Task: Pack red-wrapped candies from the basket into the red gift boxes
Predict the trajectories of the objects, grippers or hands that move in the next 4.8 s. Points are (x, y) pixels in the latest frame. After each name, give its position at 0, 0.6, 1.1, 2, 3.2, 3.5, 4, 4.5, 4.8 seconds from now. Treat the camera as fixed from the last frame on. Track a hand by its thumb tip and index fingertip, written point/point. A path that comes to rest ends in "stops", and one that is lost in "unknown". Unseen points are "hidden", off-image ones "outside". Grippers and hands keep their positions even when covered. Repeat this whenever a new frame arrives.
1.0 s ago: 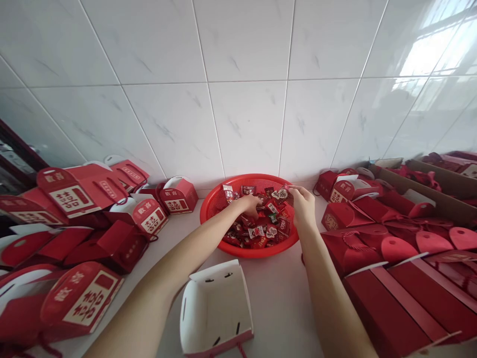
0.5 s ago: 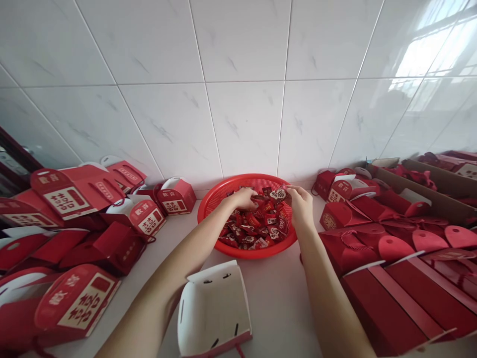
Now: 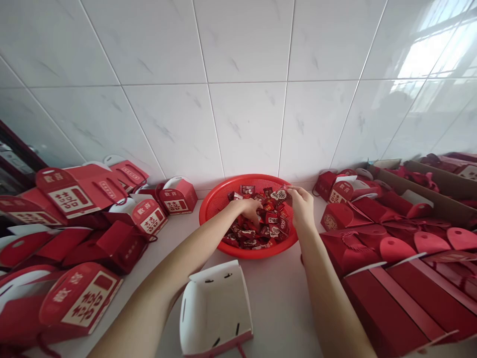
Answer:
left hand: (257, 228)/(265, 212) (259, 206)/(267, 192) (266, 197)/(265, 182) (268, 199)/(267, 179) (257, 217)/(266, 215) (261, 222)/(270, 222) (254, 217)/(264, 214) (264, 204)/(269, 191) (269, 198)/(271, 184)

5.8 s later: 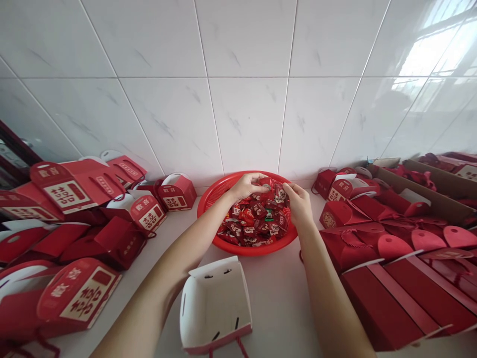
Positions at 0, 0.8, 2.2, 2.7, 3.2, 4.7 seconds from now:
dark red candy packet with round emblem: (281, 196) (283, 199) (281, 197) (280, 197) (279, 199) (239, 272)
small red candy with round label: (263, 183) hidden hidden hidden hidden (214, 310)
small orange-red candy: hidden hidden hidden hidden (250, 194) (170, 325)
left hand: (270, 190)/(270, 180) (276, 194)/(277, 187) (264, 192)/(265, 193) unknown
right hand: (282, 182)/(281, 188) (282, 182)/(282, 189) (274, 189)/(277, 187) (274, 189)/(276, 187) (273, 189)/(276, 191) (220, 279)/(236, 270)

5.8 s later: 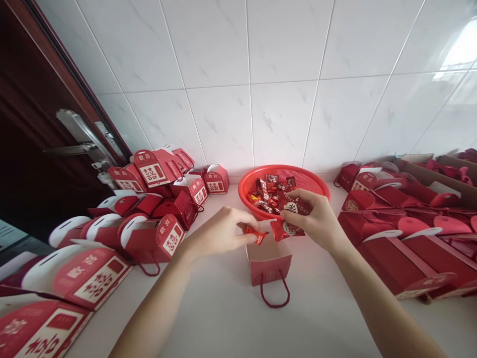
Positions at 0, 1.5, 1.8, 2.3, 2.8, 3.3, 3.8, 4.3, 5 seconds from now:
dark red candy packet with round emblem: (291, 208) (284, 202) (287, 200) (285, 202) (292, 199) (289, 203) (285, 200) (282, 202) (277, 204)
red candy packet with black lettering: (291, 228) (287, 225) (290, 222) (291, 224) (297, 221) (295, 225) (284, 220) (267, 213) (263, 215)
small red candy with round label: (278, 231) (258, 206) (261, 205) (260, 206) (264, 230) (266, 250) hidden hidden hidden
small orange-red candy: (256, 234) (269, 248) stops
left hand: (257, 236)/(263, 236) (256, 197)/(257, 192) (256, 195)/(256, 190) (262, 206)/(258, 188) (268, 225)/(276, 218) (266, 252)/(278, 258) (278, 218)/(279, 214) (267, 204)/(269, 201) (265, 204)/(269, 199)
right hand: (282, 211)/(282, 203) (280, 203)/(277, 200) (282, 200)/(277, 196) (281, 204)/(278, 200) (286, 201)/(284, 200) (282, 208)/(283, 208) (282, 201)/(279, 199) (277, 204)/(278, 199) (274, 208)/(270, 205)

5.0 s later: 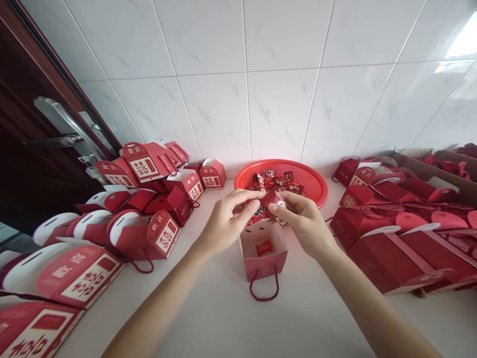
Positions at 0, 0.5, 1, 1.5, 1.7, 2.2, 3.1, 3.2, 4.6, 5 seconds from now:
red gift box with cord handle: (264, 253) (264, 253) (264, 253) (264, 253) (264, 253) (264, 252) (264, 257) (266, 261) (269, 255) (277, 260)
dark red candy packet with round emblem: (274, 201) (270, 204) (272, 201) (266, 217) (263, 226) (270, 239) (271, 245) (271, 256) hidden (270, 257)
red candy packet with black lettering: (259, 212) (251, 210) (247, 201) (235, 211) (237, 221) (237, 227) (234, 227) (236, 230) (238, 227) (244, 234)
left hand: (260, 200)/(266, 195) (264, 206)/(262, 205) (259, 203)/(258, 193) (250, 212)/(244, 219) (252, 233)/(246, 229) (246, 227)/(234, 242) (248, 230)/(237, 243) (249, 232)/(238, 245) (251, 228)/(240, 242) (259, 233)/(247, 249)
right hand: (270, 205)/(266, 201) (267, 207)/(267, 200) (276, 198)/(272, 199) (264, 215)/(271, 221) (263, 226)/(262, 227) (276, 237)/(263, 239) (285, 241)/(279, 248) (285, 253)/(276, 257) unknown

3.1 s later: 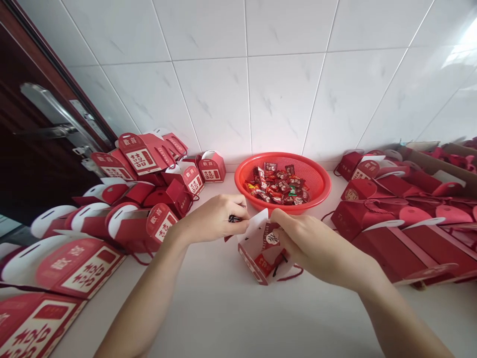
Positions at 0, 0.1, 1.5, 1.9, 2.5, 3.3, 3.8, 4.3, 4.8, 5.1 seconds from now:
red gift box with cord handle: (265, 251) (267, 255) (270, 249) (277, 254) (271, 245) stops
dark red candy packet with round emblem: (272, 239) (271, 250) hidden (270, 251) (273, 245) (273, 245) (273, 245) hidden hidden hidden
red candy packet with black lettering: (233, 221) (236, 223) (238, 221) (243, 228) (242, 207) (266, 198) (262, 203) (273, 236) (268, 252) (269, 249)
left hand: (248, 223)/(236, 237) (249, 225)/(238, 239) (251, 222)/(240, 236) (259, 226)/(247, 242) (256, 201)/(255, 212) (265, 197)/(264, 187) (257, 184)/(262, 189) (254, 231)/(269, 225) (254, 233)/(274, 221) (251, 233)/(276, 209)
right hand: (285, 235)/(280, 241) (285, 246)/(277, 250) unknown

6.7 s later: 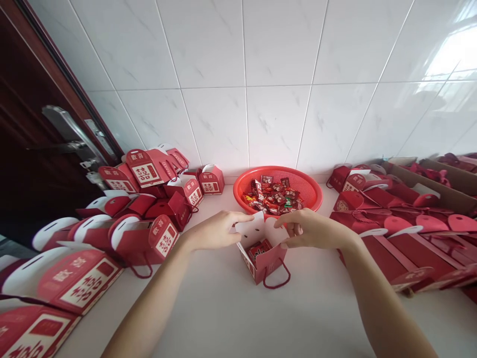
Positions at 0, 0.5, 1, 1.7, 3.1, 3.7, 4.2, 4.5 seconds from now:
left hand: (235, 236)/(258, 215) (243, 241)/(267, 228) (263, 261)/(266, 247) (258, 255)/(259, 253) (267, 256)/(255, 236) (266, 256)/(263, 237) (260, 241)/(263, 234) (259, 241)/(264, 234)
right hand: (281, 246)/(274, 233) (275, 237)/(281, 235) (274, 240)/(281, 232) (274, 242)/(279, 242) (276, 240)/(268, 237) (272, 245)/(265, 245) stops

